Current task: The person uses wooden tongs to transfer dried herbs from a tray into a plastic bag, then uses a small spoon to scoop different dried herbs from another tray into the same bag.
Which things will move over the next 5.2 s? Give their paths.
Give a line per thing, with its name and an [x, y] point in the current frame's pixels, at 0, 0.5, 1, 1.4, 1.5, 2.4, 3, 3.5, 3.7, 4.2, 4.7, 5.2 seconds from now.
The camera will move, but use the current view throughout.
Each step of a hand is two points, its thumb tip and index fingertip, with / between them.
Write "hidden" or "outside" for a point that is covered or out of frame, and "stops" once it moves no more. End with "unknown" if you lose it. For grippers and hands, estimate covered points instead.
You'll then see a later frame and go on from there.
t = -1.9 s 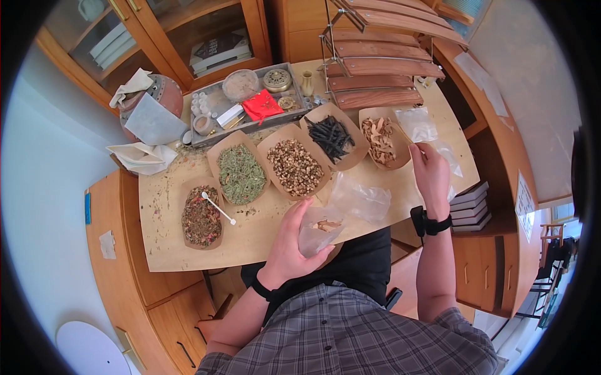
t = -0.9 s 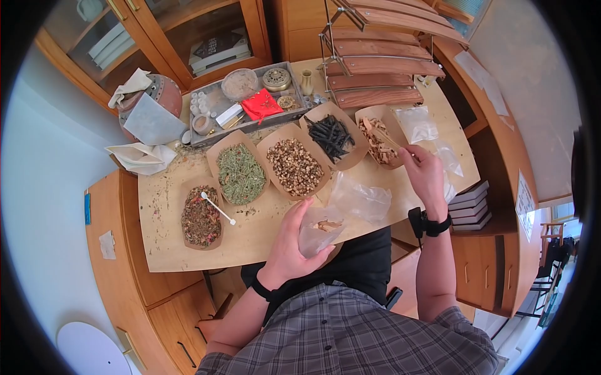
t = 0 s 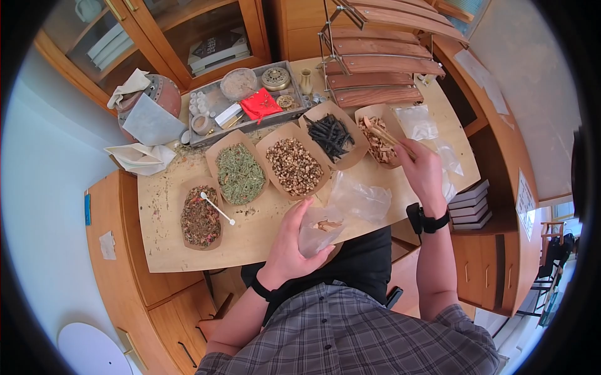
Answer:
wooden tongs: [391, 140] [392, 140] [390, 141] [396, 142] [396, 142] [399, 143] [399, 146] [401, 147] [388, 161] [365, 210] [375, 192] [359, 208]
clear plastic bag with bark slices: [320, 230] [321, 230] [321, 230] [320, 230] [321, 230] hidden hidden hidden hidden [315, 228] [308, 225] [305, 226]
right hand: [399, 148]/[403, 141] [399, 144]/[401, 141] [399, 148]/[402, 150] [403, 149]/[405, 149] [405, 150]/[406, 150] [408, 153]/[410, 154] [409, 154]/[413, 155] [407, 156]/[410, 156] [403, 171]/[404, 170] [381, 216]/[381, 211] [389, 203]/[389, 198] [376, 218]/[376, 210]

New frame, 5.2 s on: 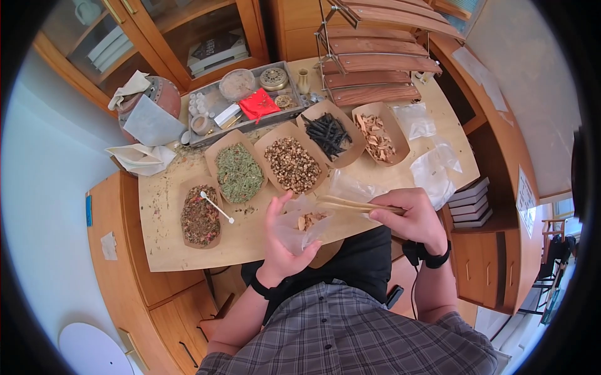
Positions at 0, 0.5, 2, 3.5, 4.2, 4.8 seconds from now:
wooden tongs: [357, 205] [359, 215] hidden [306, 218] stops
clear plastic bag with bark slices: [302, 223] [301, 221] [320, 222] [314, 239] [397, 149] [412, 122]
left hand: [320, 242]/[275, 197] [319, 242]/[272, 196] [319, 249]/[283, 196] [314, 240]/[310, 223] [316, 242]/[311, 219] [318, 239]/[313, 227]
right hand: [373, 215]/[373, 206] [372, 221]/[373, 211] [334, 221]/[320, 199] [325, 249]/[312, 226] [418, 151]/[416, 149] [419, 156]/[424, 147]

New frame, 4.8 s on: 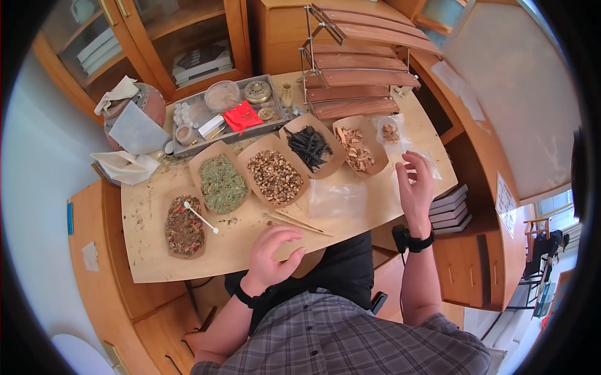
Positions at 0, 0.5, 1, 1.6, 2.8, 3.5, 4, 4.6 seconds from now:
wooden tongs: [300, 224] [278, 231] [264, 228] [253, 225] [268, 226] [307, 222] [313, 223] hidden
left hand: [302, 247]/[298, 235] [291, 242]/[292, 251] [287, 245]/[290, 258] [293, 250]/[289, 258] [302, 246]/[293, 252] [305, 243]/[290, 258] [307, 241]/[293, 257] [342, 197]/[322, 207]
right hand: [398, 166]/[402, 157] [306, 235]/[308, 223] [298, 229]/[302, 223] [295, 229]/[299, 220] [297, 227]/[301, 221] [302, 229]/[310, 227] [305, 230]/[312, 227] [305, 226]/[309, 219]

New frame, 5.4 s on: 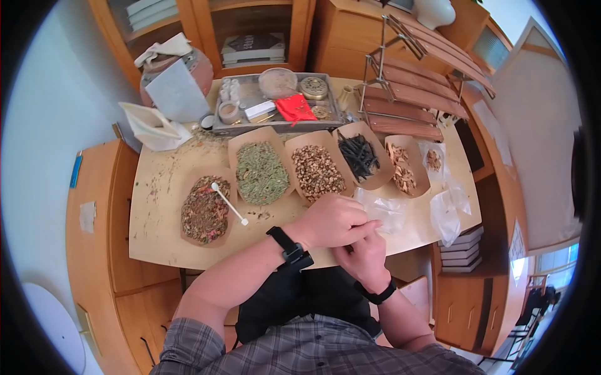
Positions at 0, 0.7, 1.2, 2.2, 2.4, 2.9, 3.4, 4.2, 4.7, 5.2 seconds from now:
clear plastic zip bag: [383, 212] [383, 212] [374, 210] [354, 206] [365, 178] [359, 182] [367, 180] [365, 182] [352, 227] [348, 235]
small white spoon: [229, 204] [229, 204] [229, 204] [229, 204] [229, 204] [218, 206] [233, 200] [194, 199] [230, 170] [230, 180]
left hand: [376, 225]/[351, 228] [370, 229]/[348, 232] [360, 240]/[326, 243] [356, 237]/[370, 220] [353, 233]/[367, 215] [361, 223]/[368, 202] [345, 246]/[360, 225] [343, 232]/[353, 224] [347, 227]/[360, 222] [342, 237]/[361, 228]
right hand: [335, 240]/[343, 230] [340, 237]/[344, 231] [372, 224]/[378, 198] [340, 209]/[340, 196] [248, 231]/[241, 215] [234, 222]/[236, 213] [250, 202]/[251, 197] [207, 205]/[213, 203] [243, 181]/[250, 176] [242, 191]/[249, 186]

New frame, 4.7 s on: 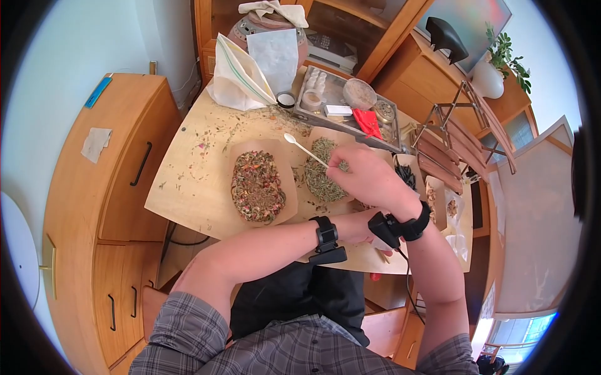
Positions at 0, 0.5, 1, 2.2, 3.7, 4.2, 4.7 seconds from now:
clear plastic zip bag: [382, 242] [379, 247] [407, 209] [360, 181] [396, 168] [382, 161] [386, 172]
small white spoon: [312, 155] [305, 165] [264, 195] [394, 175] [385, 167] [400, 163] [398, 167]
left hand: [397, 238]/[405, 237] [395, 244]/[405, 242] [392, 231]/[407, 234] [371, 204]/[372, 188] [392, 200]/[384, 141] [377, 187]/[373, 141] [380, 200]/[380, 152]
right hand: [333, 171]/[336, 168] [326, 179]/[329, 177] [295, 205]/[297, 203] [407, 196]/[409, 195] [404, 161]/[393, 160] [417, 157]/[415, 157] [415, 158]/[413, 158]

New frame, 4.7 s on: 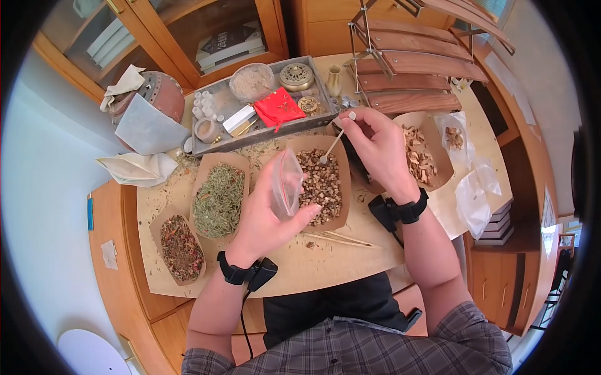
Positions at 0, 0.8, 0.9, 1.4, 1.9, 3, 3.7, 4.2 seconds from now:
clear plastic zip bag: [286, 184] [290, 179] [283, 178] [275, 176] stops
small white spoon: [337, 139] [338, 145] [340, 143] [329, 143] [324, 145] [320, 169] [336, 164] [324, 176]
left hand: [313, 210]/[284, 150] [308, 199]/[283, 152] [305, 195]/[276, 150] [303, 194]/[272, 161] [300, 189]/[278, 165] [295, 185]/[278, 166] stops
right hand: [346, 120]/[347, 119] [350, 122]/[346, 125] [350, 121]/[348, 125] [350, 127]/[347, 121] [333, 142]/[329, 137] [332, 143]/[338, 159] [349, 137]/[357, 144] [332, 154]/[339, 162]

